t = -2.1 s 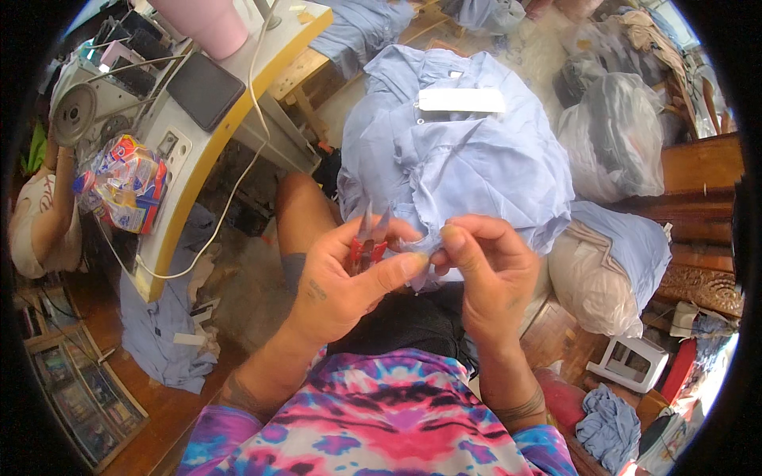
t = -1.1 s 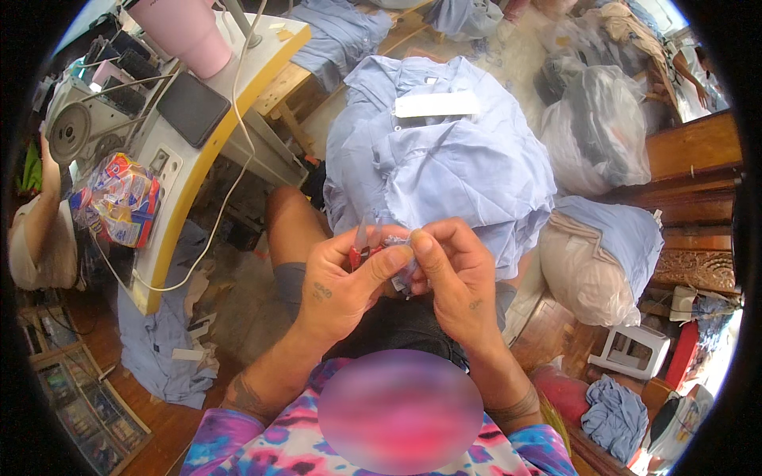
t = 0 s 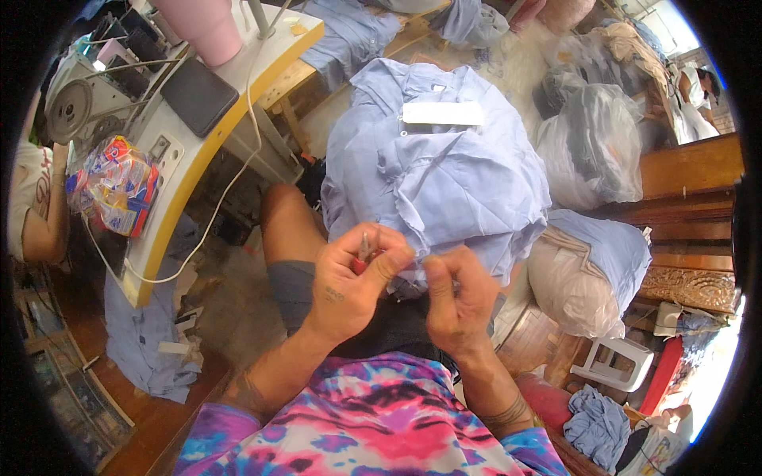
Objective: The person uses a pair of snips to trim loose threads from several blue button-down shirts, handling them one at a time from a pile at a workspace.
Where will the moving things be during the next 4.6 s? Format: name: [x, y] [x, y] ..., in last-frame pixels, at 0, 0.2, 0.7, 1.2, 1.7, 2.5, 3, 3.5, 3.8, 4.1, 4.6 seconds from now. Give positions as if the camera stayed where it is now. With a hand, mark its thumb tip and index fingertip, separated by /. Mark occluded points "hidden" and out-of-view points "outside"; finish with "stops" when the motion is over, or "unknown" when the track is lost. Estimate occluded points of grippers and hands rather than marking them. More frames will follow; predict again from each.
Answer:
red-handled thread snips: [363, 252] [324, 234] [297, 204] [368, 248] [379, 306] [356, 246] [325, 257] [369, 244] [338, 230] [364, 241] [301, 257]
light blue shirt with white hang tag: [455, 200] [445, 208] [439, 203] [444, 198] [444, 206] [437, 206] [428, 195] [417, 181] [434, 190] [443, 186] [443, 203]
left hand: [404, 249]/[398, 254] [370, 228]/[370, 232] [331, 196]/[333, 194] [410, 251]/[404, 240] [409, 291]/[401, 277] [382, 249]/[381, 241] [325, 217]/[347, 242] [368, 203]/[383, 236] [359, 207]/[370, 235] [368, 209]/[371, 239] [311, 234]/[323, 268]
right hand: [427, 261]/[431, 271] [455, 242]/[458, 254] [467, 230]/[454, 245] [432, 235]/[421, 245] [539, 191]/[516, 197] [450, 263]/[452, 233] [420, 246]/[433, 236] [443, 155]/[448, 182] [549, 99]/[553, 135] [570, 79]/[565, 110] [644, 93]/[638, 112]

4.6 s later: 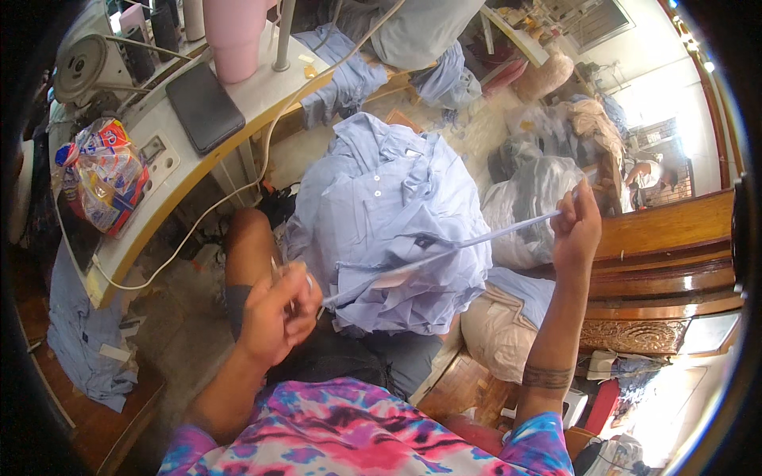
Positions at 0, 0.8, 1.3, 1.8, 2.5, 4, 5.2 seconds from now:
red-handled thread snips: [283, 292] [242, 278] [274, 314] [248, 322] [195, 314] [375, 253] [297, 301]
light blue shirt with white hang tag: [411, 262] [417, 283] [406, 291] [419, 286] [414, 277] [426, 279] [413, 267]
left hand: [295, 272]/[301, 304] [253, 255]/[272, 286] [282, 283]/[290, 313] [256, 302]/[258, 330] [189, 294]/[200, 321] [412, 252]/[405, 263] [325, 297]/[323, 306]
right hand: [589, 183]/[580, 198] [603, 190]/[589, 200] [449, 288]/[474, 286] [522, 183]/[530, 206] [553, 184]/[557, 207] [435, 198]/[456, 215] [519, 189]/[528, 197]

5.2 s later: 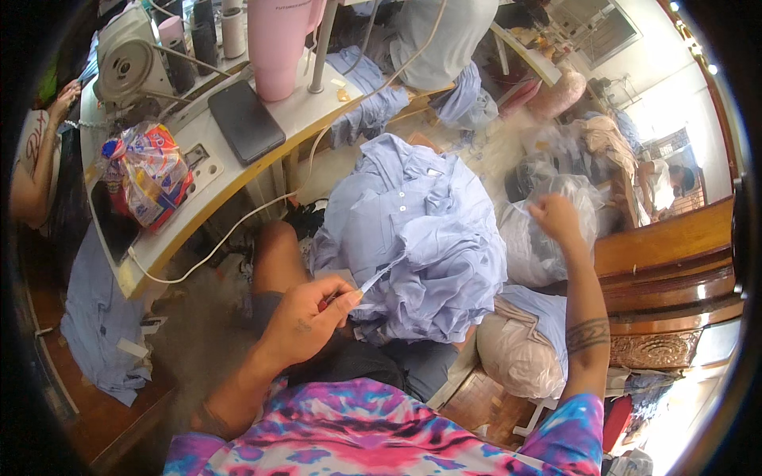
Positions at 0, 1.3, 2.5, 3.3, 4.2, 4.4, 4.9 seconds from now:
red-handled thread snips: [329, 302] [387, 285] [386, 309] [362, 294] [384, 248] [375, 231] [370, 249]
light blue shirt with white hang tag: [435, 274] [451, 266] [441, 258] [442, 259] [419, 283] [421, 276] [416, 262]
left hand: [355, 298]/[352, 308] [410, 291]/[409, 274] [394, 325]/[383, 291] [393, 303]/[375, 268] [414, 258]/[408, 270] [403, 242]/[395, 252] [400, 246]/[398, 238]
right hand: [533, 207]/[541, 214] [415, 293]/[421, 277] [406, 294]/[413, 283] [410, 289]/[419, 280] [423, 278]/[431, 269] [432, 270]/[434, 265] [433, 250]/[425, 253]

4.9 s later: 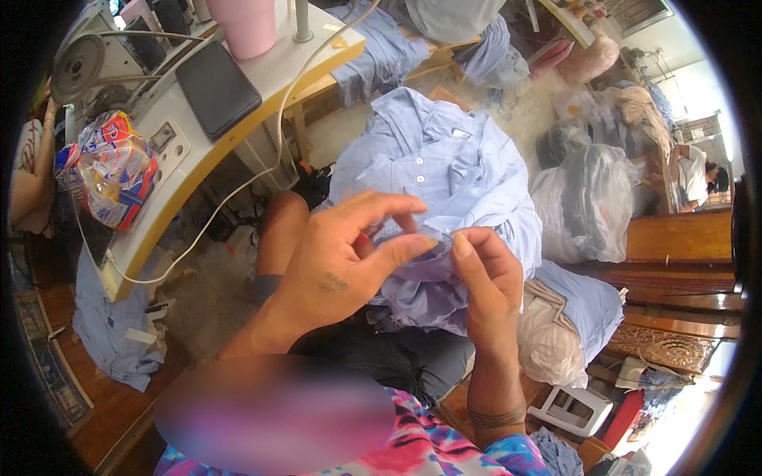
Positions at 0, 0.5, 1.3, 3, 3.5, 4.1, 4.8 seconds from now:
red-handled thread snips: [371, 242] [373, 240] [367, 277] [418, 263] [440, 246] [415, 222] [434, 236]
light blue shirt with white hang tag: [435, 259] [436, 256] [449, 251] [482, 256] [512, 254] [489, 261] [498, 272]
left hand: [413, 238]/[411, 225] [409, 245]/[410, 233] [403, 284]/[409, 275] [431, 248]/[449, 243] [455, 247]/[475, 235] [456, 240]/[464, 220] [450, 256]/[460, 246]
right hand: [459, 243]/[448, 244] [445, 252]/[452, 246] [428, 277]/[430, 266] [405, 279]/[440, 271] [432, 279]/[482, 267] [487, 273]/[487, 262] [513, 303]/[524, 294]

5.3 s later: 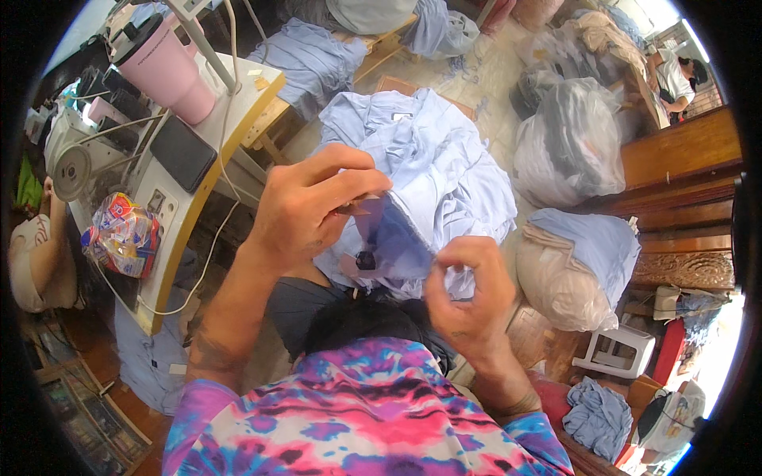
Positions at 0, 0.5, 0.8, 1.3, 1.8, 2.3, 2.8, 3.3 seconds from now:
red-handled thread snips: [350, 207] [335, 198] [334, 187] [324, 182] [343, 266] [351, 268] [346, 268] [328, 279]
light blue shirt with white hang tag: [423, 220] [406, 208] [402, 207] [389, 213] [406, 217] [403, 219] [402, 220] [391, 239]
left hand: [358, 193]/[379, 183] [368, 191]/[375, 178] [372, 185]/[375, 173] [357, 182]/[364, 173] [345, 264]/[365, 247] [351, 266]/[370, 254] [344, 265]/[364, 253] [351, 290]/[352, 259]
right hand: [439, 267]/[445, 249] [385, 244]/[406, 211] [372, 236]/[369, 221] [364, 226]/[370, 208] [382, 228]/[375, 216] [380, 235]/[370, 224] [374, 239]/[364, 234] [411, 241]/[403, 239]

